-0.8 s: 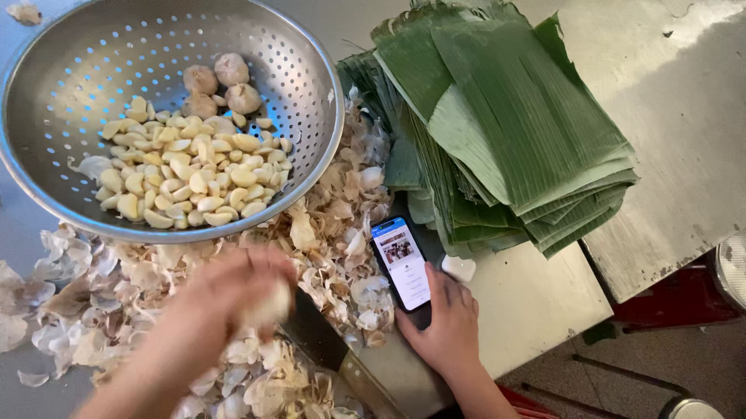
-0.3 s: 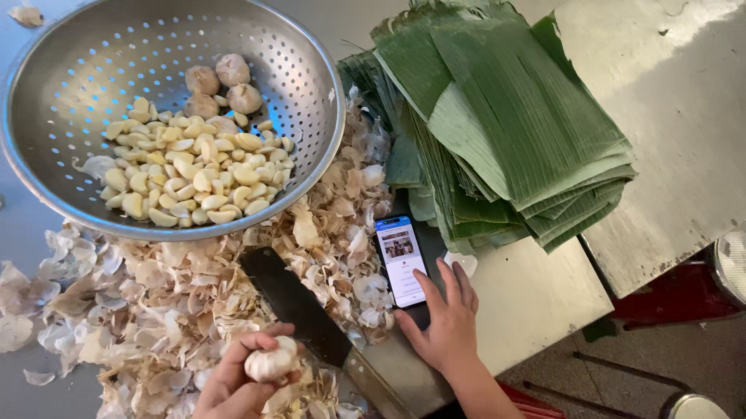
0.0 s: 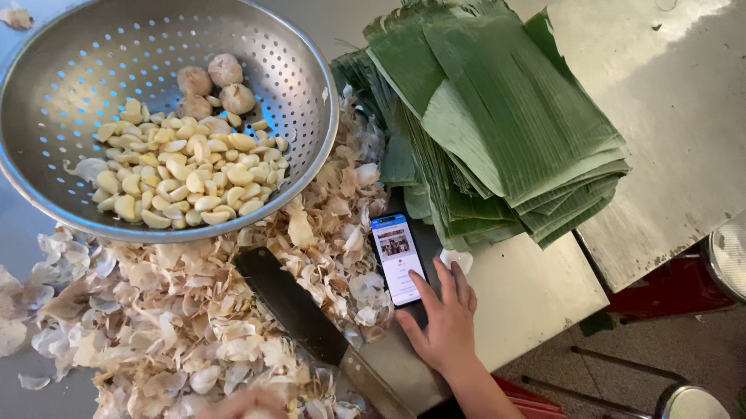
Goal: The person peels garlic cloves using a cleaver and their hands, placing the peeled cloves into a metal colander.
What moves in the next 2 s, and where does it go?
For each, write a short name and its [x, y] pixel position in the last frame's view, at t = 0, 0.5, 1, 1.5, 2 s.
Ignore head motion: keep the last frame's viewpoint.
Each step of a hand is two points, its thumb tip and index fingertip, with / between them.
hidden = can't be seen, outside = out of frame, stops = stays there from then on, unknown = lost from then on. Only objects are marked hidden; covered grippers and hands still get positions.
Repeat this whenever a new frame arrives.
white garlic bulb: [261, 413] [264, 396] [232, 334] [218, 310] [221, 351]
dark cleaver with wooden handle: [312, 328] [313, 329] [300, 304] [214, 334] [219, 386]
left hand: [274, 404]/[277, 370] [274, 405]/[271, 370] [217, 320]/[230, 295] [208, 314]/[217, 300] [199, 322]/[226, 320]
right hand: [401, 314]/[416, 276] [347, 390]/[354, 333] [333, 388]/[324, 323] [300, 376]/[270, 309] [293, 388]/[249, 327]

